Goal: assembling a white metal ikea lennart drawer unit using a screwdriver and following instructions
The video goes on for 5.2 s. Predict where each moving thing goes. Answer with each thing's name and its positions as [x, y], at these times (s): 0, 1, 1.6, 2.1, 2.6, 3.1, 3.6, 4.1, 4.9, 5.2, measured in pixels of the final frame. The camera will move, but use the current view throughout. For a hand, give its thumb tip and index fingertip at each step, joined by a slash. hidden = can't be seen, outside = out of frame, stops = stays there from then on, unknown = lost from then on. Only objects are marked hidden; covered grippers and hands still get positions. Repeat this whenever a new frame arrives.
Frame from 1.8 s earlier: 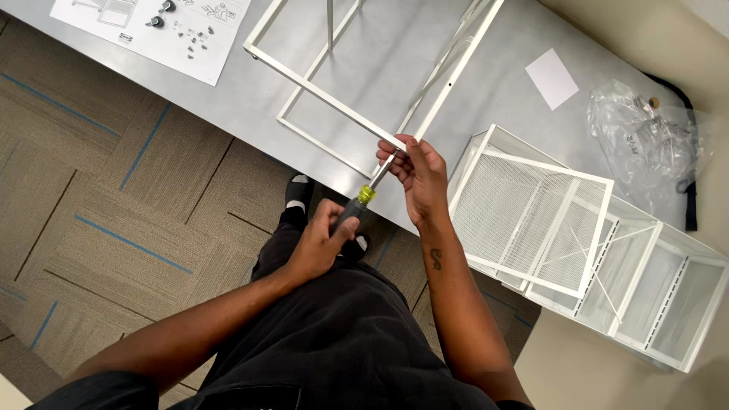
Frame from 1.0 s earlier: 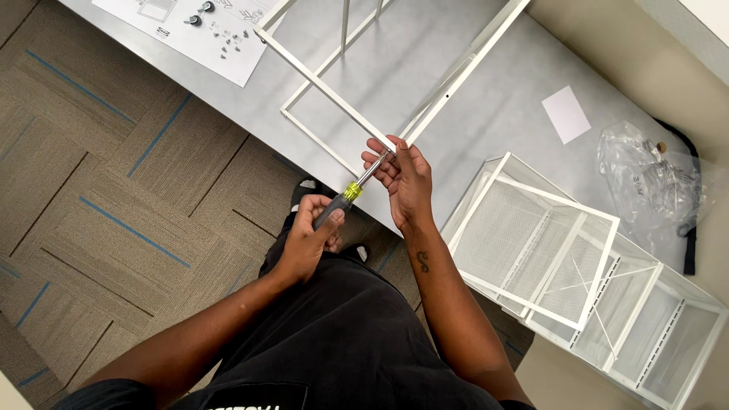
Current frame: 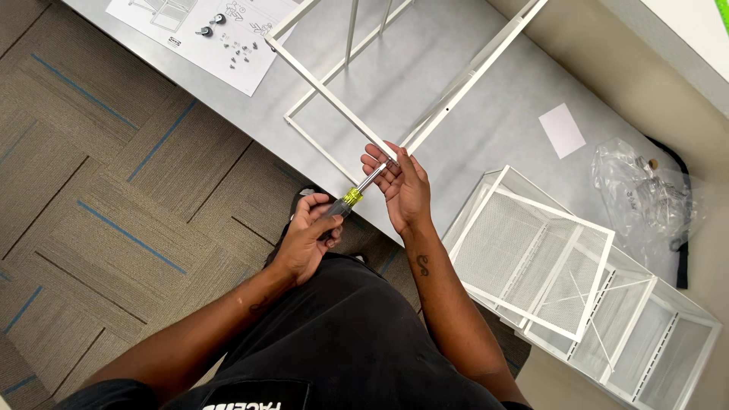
screwdriver with gray and yellow handle: [351, 199] [350, 197] [350, 198] [351, 199] [353, 198] [351, 196] [354, 196] [356, 193] [333, 194] [296, 190]
small metal screw: hidden [392, 161] [392, 161] [392, 161] [392, 161] [392, 161] [392, 161] [392, 161] [379, 180] [351, 184]
left hand: [341, 215]/[326, 199] [328, 204]/[329, 199] [331, 202]/[332, 197] [340, 210]/[333, 196] [344, 209]/[338, 195] [334, 197]/[337, 196] [350, 207]/[339, 194] [350, 198]/[348, 197] [330, 207]/[325, 197] [294, 203]/[288, 193]
right hand: [402, 149]/[384, 143] [400, 145]/[380, 139] [401, 144]/[379, 140] [403, 143]/[380, 139] [405, 141]/[381, 138] [409, 141]/[381, 138] [412, 139]/[382, 137] [413, 142]/[382, 140] [419, 162]/[376, 156] [369, 156]/[342, 166]

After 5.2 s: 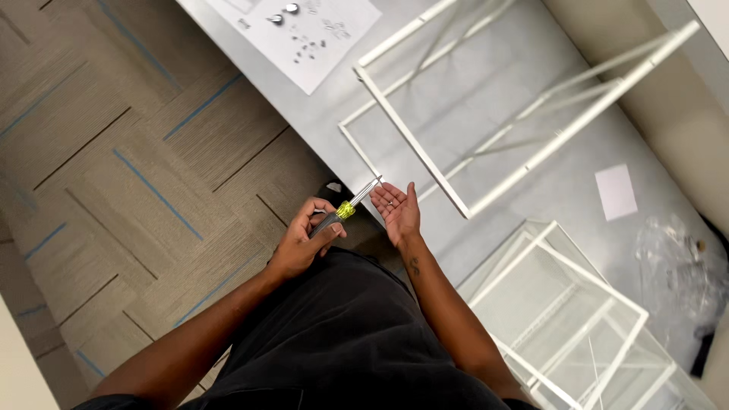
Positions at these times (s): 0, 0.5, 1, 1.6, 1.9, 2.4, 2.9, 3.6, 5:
screwdriver with gray and yellow handle: [344, 212] [280, 204] [300, 167] [316, 122] stops
small metal screw: [391, 204] [366, 112] hidden hidden hidden hidden hidden hidden hidden
left hand: [340, 226]/[335, 212] [280, 218]/[273, 208] [298, 185]/[290, 171] [313, 144]/[301, 121] [314, 141]/[304, 117] [312, 138]/[305, 115] [315, 137]/[308, 117] [316, 140]/[296, 118] [309, 139]/[290, 114]
right hand: [415, 180]/[384, 182] [376, 91]/[361, 100] [363, 131]/[350, 125] [401, 97]/[367, 82] [403, 97]/[367, 82] [402, 99]/[367, 83] [403, 97]/[372, 78] [401, 97]/[369, 78] [394, 88]/[361, 72]

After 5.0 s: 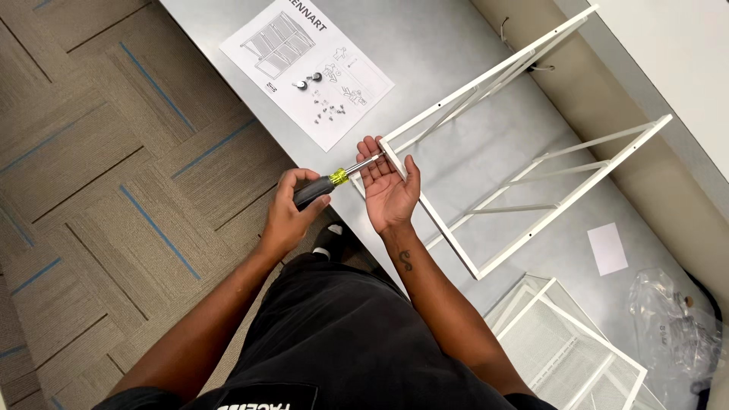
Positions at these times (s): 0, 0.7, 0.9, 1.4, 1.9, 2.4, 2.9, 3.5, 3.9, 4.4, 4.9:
screwdriver with gray and yellow handle: [336, 179] [338, 183] [338, 182] [337, 180] [338, 179] [336, 178] [337, 179] [337, 178] [343, 184] [320, 190] [284, 222]
small metal screw: [382, 154] [382, 154] [382, 154] [382, 154] [382, 154] [382, 154] [382, 154] [382, 154] [389, 164] [375, 189] hidden
left hand: [331, 199]/[313, 175] [333, 200]/[317, 179] [326, 191]/[309, 174] [311, 183]/[308, 175] [324, 202]/[311, 180] [323, 194]/[301, 167] [325, 194]/[300, 165] [309, 175]/[304, 171] [329, 196]/[323, 183] [303, 199]/[301, 191] [270, 232]/[268, 225]
right hand: [409, 156]/[378, 139] [407, 154]/[378, 137] [406, 154]/[377, 137] [404, 151]/[376, 134] [403, 150]/[375, 134] [403, 150]/[375, 133] [403, 148]/[375, 132] [401, 148]/[374, 132] [401, 148]/[374, 131] [379, 172]/[368, 160] [354, 157]/[351, 157]

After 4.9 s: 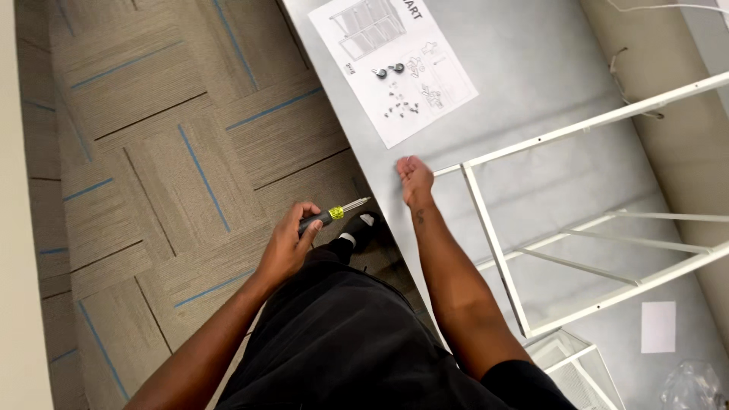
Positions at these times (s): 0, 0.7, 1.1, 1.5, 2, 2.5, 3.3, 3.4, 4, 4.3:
screwdriver with gray and yellow handle: [334, 213] [377, 250] [430, 307] [469, 350] [432, 357] [446, 359] [458, 367] [457, 365] [439, 331] [435, 323]
white metal drawer unit frame: [592, 199] [592, 199] [592, 199] [592, 199] [555, 223] [562, 276] [541, 236] [544, 230] [607, 329] [644, 350]
left hand: [318, 221]/[317, 212] [379, 247]/[380, 242] [430, 289]/[426, 288] [451, 326]/[456, 330] [516, 319]/[524, 288] [529, 284]/[504, 270] [431, 145]/[425, 164] [437, 131]/[430, 151] [461, 219]/[457, 195] [425, 285]/[428, 270]
right hand: [411, 156]/[407, 155] [385, 254]/[378, 245] [425, 314]/[427, 293] [484, 358]/[484, 342] [449, 347]/[439, 339] [464, 351]/[455, 341] [480, 362]/[469, 341] [479, 360]/[470, 338] [456, 320]/[447, 307] [452, 314]/[445, 298]

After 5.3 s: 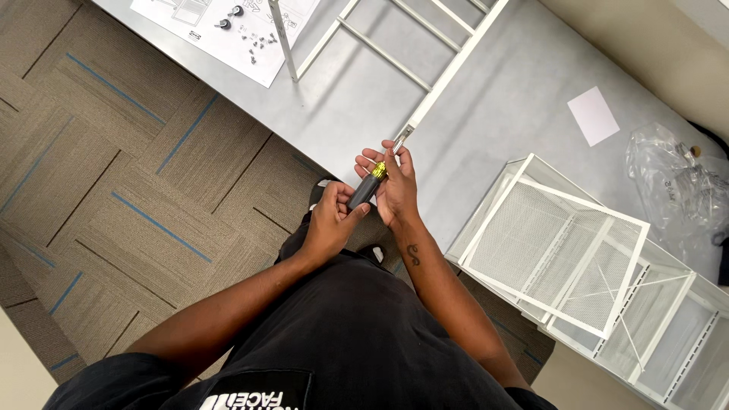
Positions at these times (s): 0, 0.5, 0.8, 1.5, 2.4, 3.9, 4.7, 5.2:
screwdriver with gray and yellow handle: [378, 172] [392, 150] [397, 142] [407, 128] [406, 122] [410, 125] stops
left hand: [366, 207]/[351, 196] [376, 180]/[362, 174] [385, 171]/[370, 166] [396, 156]/[385, 155] [402, 145]/[386, 142] [396, 162]/[378, 151] [391, 149]/[381, 148] [398, 150]/[394, 158]
right hand: [390, 149]/[387, 143] [405, 129]/[398, 122] [410, 120]/[402, 111] [420, 101]/[413, 92] [411, 109]/[397, 106] [409, 140]/[404, 139] [401, 130]/[391, 127] [397, 133]/[395, 134]

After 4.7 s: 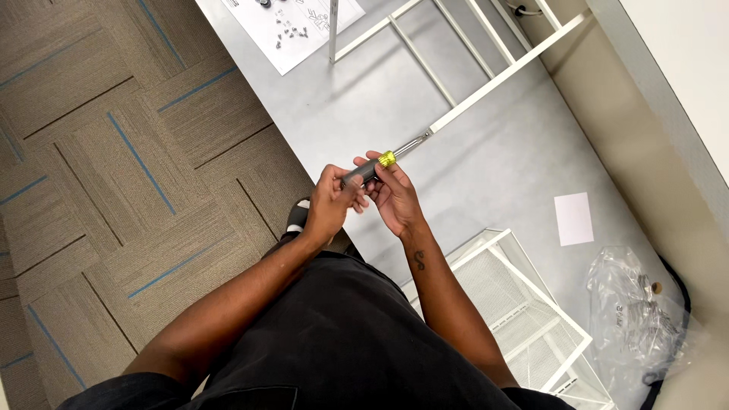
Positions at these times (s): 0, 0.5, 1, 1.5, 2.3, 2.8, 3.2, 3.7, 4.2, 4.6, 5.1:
left hand: [360, 178]/[352, 173] [366, 181]/[362, 187] [367, 183]/[352, 169] [370, 187]/[358, 177] [377, 188]/[359, 168] [370, 184]/[359, 163] [368, 180]/[357, 164] [369, 182]/[352, 159] [370, 184]/[352, 161] [368, 179]/[363, 169] [366, 178]/[369, 181]
right hand: [376, 163]/[371, 157] [374, 165]/[374, 165] [377, 163]/[380, 164] [370, 165]/[374, 164] [371, 167]/[375, 162] [373, 164]/[379, 159] [448, 138]/[428, 143] [455, 121]/[416, 115] stops

